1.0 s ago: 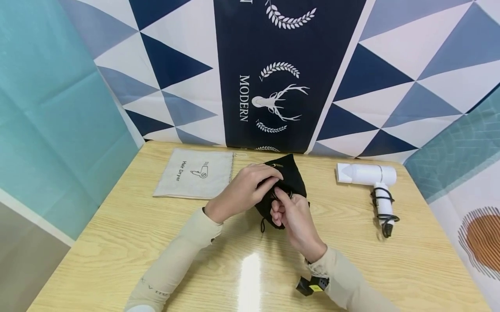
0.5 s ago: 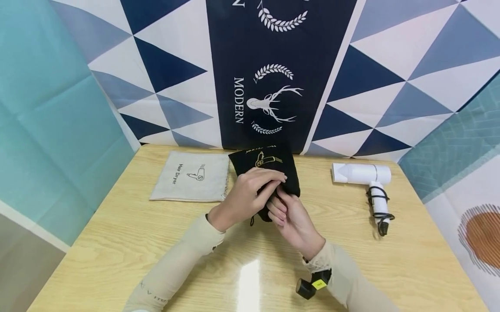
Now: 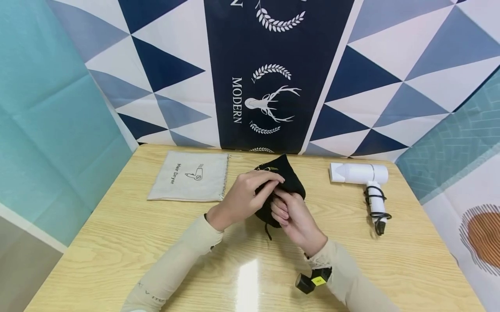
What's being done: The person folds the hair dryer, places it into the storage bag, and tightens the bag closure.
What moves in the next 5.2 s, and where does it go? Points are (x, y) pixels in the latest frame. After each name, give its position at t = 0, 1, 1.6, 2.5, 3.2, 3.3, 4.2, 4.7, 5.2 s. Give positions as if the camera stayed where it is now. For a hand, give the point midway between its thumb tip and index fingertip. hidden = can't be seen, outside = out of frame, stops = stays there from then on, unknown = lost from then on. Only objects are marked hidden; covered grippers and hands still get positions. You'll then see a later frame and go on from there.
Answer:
black drawstring bag: (278, 185) (266, 182) (264, 182) (265, 187) (264, 187) (263, 187) (264, 186) (266, 180) (275, 176)
left hand: (289, 181) (291, 187) (291, 194) (283, 210) (274, 217) (269, 215) (242, 208) (233, 203) (224, 171)
right hand: (283, 191) (283, 203) (302, 206) (298, 228) (302, 228) (311, 220) (306, 223) (315, 194) (332, 171)

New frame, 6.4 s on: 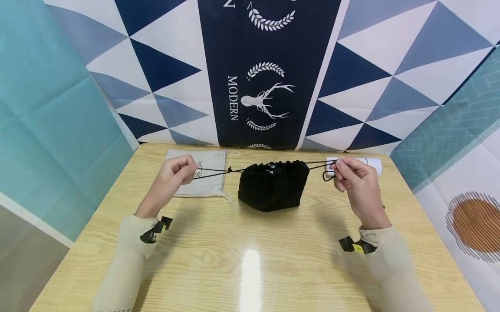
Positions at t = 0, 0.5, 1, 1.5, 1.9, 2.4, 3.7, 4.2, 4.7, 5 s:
black drawstring bag: (272, 185) (272, 198) (270, 206) (262, 202) (260, 206) (258, 214) stops
left hand: (201, 172) (195, 190) (188, 203) (179, 215) (176, 224) (190, 229) (218, 208) (245, 196) (290, 180) (314, 174)
right hand: (343, 164) (352, 194) (358, 212) (364, 235) (362, 245) (344, 255) (385, 204) (384, 187) (376, 196) (375, 196)

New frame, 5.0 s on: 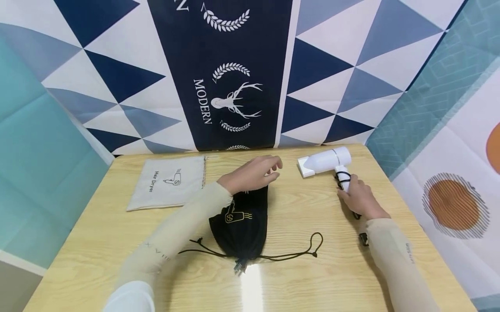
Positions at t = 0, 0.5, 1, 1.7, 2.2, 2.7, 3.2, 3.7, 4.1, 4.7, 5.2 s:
white folding hair dryer with black cord: (334, 169) (334, 170) (331, 172) (328, 174) (318, 174) (314, 174) (311, 171) (297, 166) (283, 170) (258, 181) (249, 179)
left hand: (288, 171) (319, 162) (324, 162) (323, 166) (327, 169) (323, 164) (316, 159) (302, 147) (286, 156) (253, 170) (244, 170)
right hand: (353, 186) (354, 189) (351, 191) (352, 187) (346, 182) (342, 179) (338, 175) (327, 173) (313, 180) (288, 199) (284, 204)

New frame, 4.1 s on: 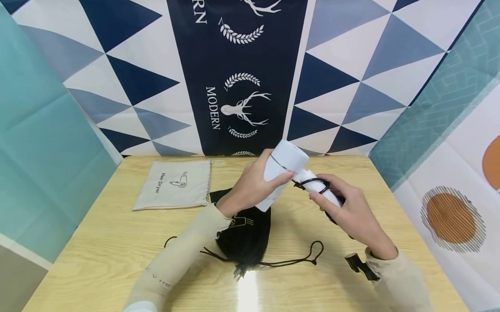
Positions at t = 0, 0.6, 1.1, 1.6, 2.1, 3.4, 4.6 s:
white folding hair dryer with black cord: (291, 176) (268, 186) (260, 184) (254, 180) (249, 188) (251, 190) (249, 194)
left hand: (294, 163) (264, 175) (255, 175) (249, 174) (248, 174) (245, 178) (244, 183)
right hand: (320, 187) (295, 204) (292, 208) (288, 204) (285, 206) (291, 207) (281, 198)

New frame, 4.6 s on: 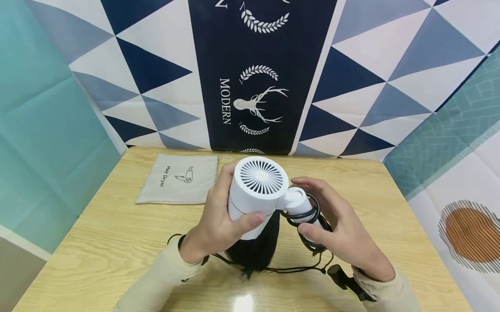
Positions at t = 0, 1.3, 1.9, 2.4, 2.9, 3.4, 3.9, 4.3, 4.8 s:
white folding hair dryer with black cord: (270, 199) (256, 210) (254, 209) (254, 208) (255, 209) (254, 210) (256, 211) stops
left hand: (267, 188) (262, 184) (253, 188) (251, 187) (251, 189) (251, 191) (251, 190) (252, 186) (255, 184)
right hand: (303, 205) (287, 211) (287, 206) stops

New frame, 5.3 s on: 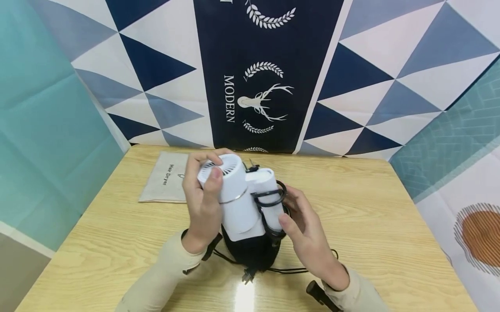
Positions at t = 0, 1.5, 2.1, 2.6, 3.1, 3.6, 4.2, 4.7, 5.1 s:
white folding hair dryer with black cord: (245, 199) (234, 184) (241, 181) (247, 191) (254, 192) (260, 185) stops
left hand: (228, 168) (207, 152) (220, 139) (216, 148) (224, 160) (225, 175) (214, 182) (206, 172) (206, 168)
right hand: (286, 199) (277, 217) (284, 214) (297, 216) (302, 216) (307, 211) stops

